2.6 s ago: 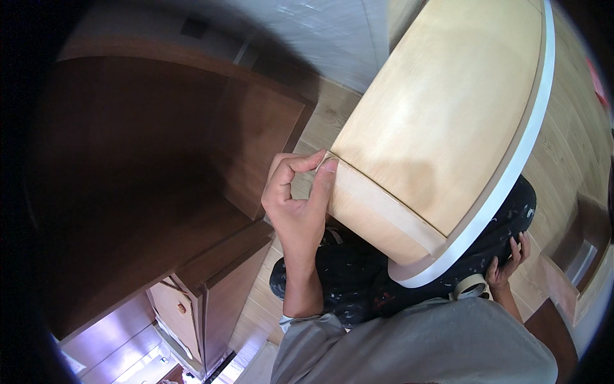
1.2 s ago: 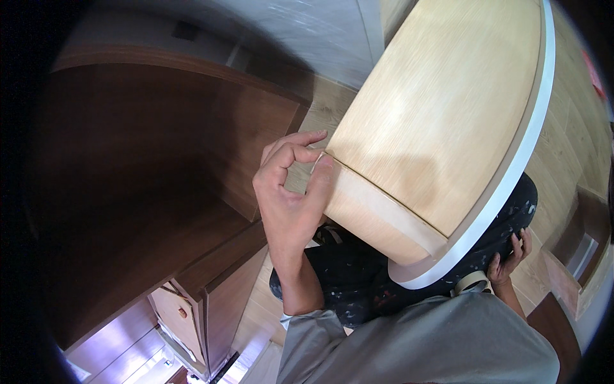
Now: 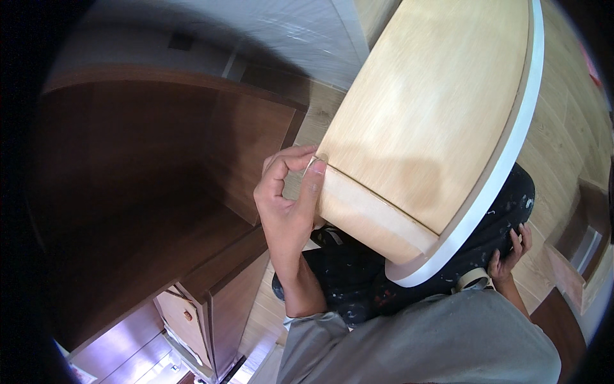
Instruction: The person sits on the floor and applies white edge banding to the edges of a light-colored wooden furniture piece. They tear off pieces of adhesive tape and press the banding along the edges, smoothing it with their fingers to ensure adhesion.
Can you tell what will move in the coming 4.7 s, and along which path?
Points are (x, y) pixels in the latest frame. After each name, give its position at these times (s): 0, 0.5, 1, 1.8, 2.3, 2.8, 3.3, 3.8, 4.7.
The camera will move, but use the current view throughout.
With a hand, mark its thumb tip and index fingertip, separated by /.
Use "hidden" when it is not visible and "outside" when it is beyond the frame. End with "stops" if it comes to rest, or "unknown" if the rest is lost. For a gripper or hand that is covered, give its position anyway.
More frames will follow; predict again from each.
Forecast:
roll of masking tape: (473, 280) (473, 280) (472, 274) (443, 319) (450, 314) (450, 324) (438, 295) (429, 288) (435, 286)
left hand: (318, 167)/(314, 160) (316, 141)/(318, 150) (390, 210)/(315, 176) (418, 314)/(412, 288) (416, 295)/(408, 297) (335, 239)/(333, 241) (327, 172)/(320, 174) (331, 180)/(323, 180) (328, 176)/(321, 174)
right hand: (496, 249)/(513, 230) (495, 238)/(509, 221) (469, 288)/(471, 284) (447, 327)/(448, 319) (435, 318)/(448, 294) (447, 320)/(445, 308) (415, 304)/(410, 243) (421, 315)/(397, 237) (437, 302)/(426, 232)

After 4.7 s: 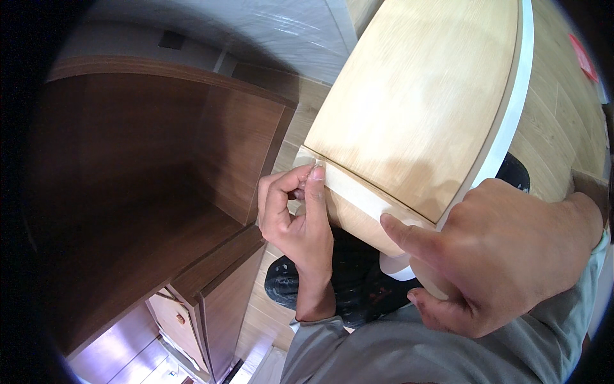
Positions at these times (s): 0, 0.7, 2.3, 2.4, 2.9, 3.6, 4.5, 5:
left hand: (317, 170)/(310, 168) (318, 169)/(311, 167) (331, 183)/(318, 169) (328, 182)/(317, 168) (325, 183)/(318, 162) (368, 221)/(359, 179) (380, 230)/(370, 187) (380, 226)/(370, 186)
right hand: (434, 295)/(418, 224) (434, 291)/(421, 224) (432, 295)/(410, 221) (433, 295)/(411, 220) (433, 289)/(413, 215) (426, 285)/(420, 218) (424, 289)/(417, 215) (427, 285)/(420, 213)

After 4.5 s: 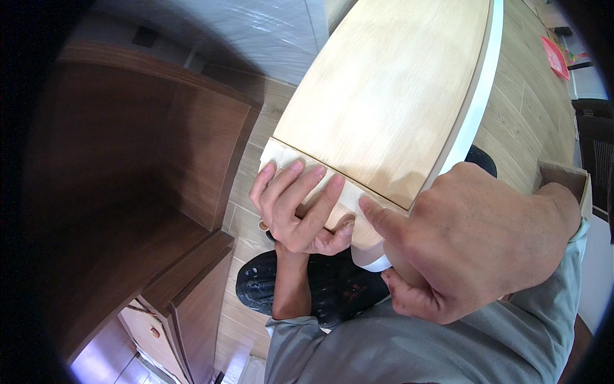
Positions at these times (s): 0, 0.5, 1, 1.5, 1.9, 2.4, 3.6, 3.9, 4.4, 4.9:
roll of masking tape: (404, 264) (404, 261) (413, 251) (407, 236) (422, 225) (404, 218) (433, 198) (434, 189) (423, 203) (420, 313)
left hand: (353, 223)/(341, 180) (354, 218)/(341, 179) (349, 211)/(343, 177) (375, 221)/(366, 180) (355, 188)/(294, 134) (372, 206)/(355, 163) (380, 204)/(375, 166) (378, 203)/(380, 167) (371, 203)/(369, 171) (364, 204)/(384, 182)
right hand: (406, 276)/(391, 204) (409, 271)/(394, 202) (414, 264)/(395, 198) (407, 250)/(401, 204) (380, 220)/(389, 186) (372, 215)/(380, 169) (387, 179)/(409, 173) (388, 177)/(414, 169) (377, 184)/(394, 171) (430, 315)/(431, 309)

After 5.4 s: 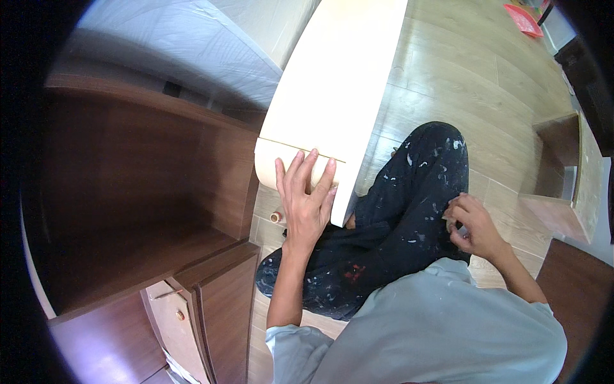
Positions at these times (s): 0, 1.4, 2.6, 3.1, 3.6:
left hand: (332, 188)/(336, 163) (336, 201)/(343, 180) (297, 284)/(330, 280) (222, 254)/(230, 233) (263, 298)/(270, 268)
right hand: (455, 228)/(450, 218) (442, 227)/(437, 202) (442, 222)/(438, 198) (448, 216)/(447, 193) (463, 200)/(466, 179)

